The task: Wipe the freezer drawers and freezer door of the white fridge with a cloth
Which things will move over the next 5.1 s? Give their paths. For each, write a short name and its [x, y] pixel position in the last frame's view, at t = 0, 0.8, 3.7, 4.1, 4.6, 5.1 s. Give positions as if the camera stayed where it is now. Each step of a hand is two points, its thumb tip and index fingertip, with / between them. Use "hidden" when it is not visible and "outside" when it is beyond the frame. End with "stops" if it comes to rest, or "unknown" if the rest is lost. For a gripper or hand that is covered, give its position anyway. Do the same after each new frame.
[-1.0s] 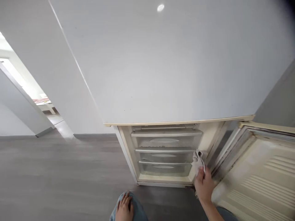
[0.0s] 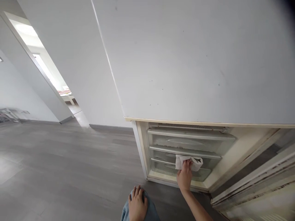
white cloth: [189, 162] [158, 160] hidden [179, 173] [174, 156] [153, 154]
left hand: [143, 197]/[144, 191] [143, 197]/[144, 190] [142, 194]/[143, 189] [144, 194]/[145, 188] [147, 189]/[147, 188] [146, 188]/[147, 189]
right hand: [182, 168]/[186, 158] [162, 165]/[153, 160] unknown

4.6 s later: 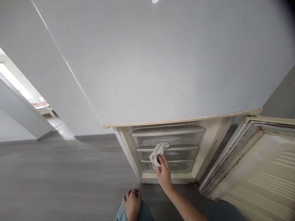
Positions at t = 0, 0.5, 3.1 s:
white cloth: [158, 154] [141, 156] [221, 209]
clear plastic freezer drawer: [170, 166] [170, 166] [169, 180]
left hand: [138, 193]/[139, 191] [137, 192]/[139, 192] [166, 181]/[165, 182]
right hand: [158, 162]/[156, 154] [145, 161]/[140, 159] [236, 216]/[233, 209]

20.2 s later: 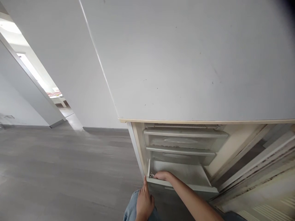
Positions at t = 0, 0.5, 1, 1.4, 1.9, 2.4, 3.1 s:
white cloth: hidden [156, 169] [151, 180] [163, 183] [183, 187] [208, 191] [210, 199]
left hand: [149, 197]/[143, 178] [149, 198]/[143, 177] [150, 198]/[149, 184] [149, 198]/[143, 177] [149, 197]/[143, 177] [147, 193]/[142, 177] [160, 190]/[154, 185]

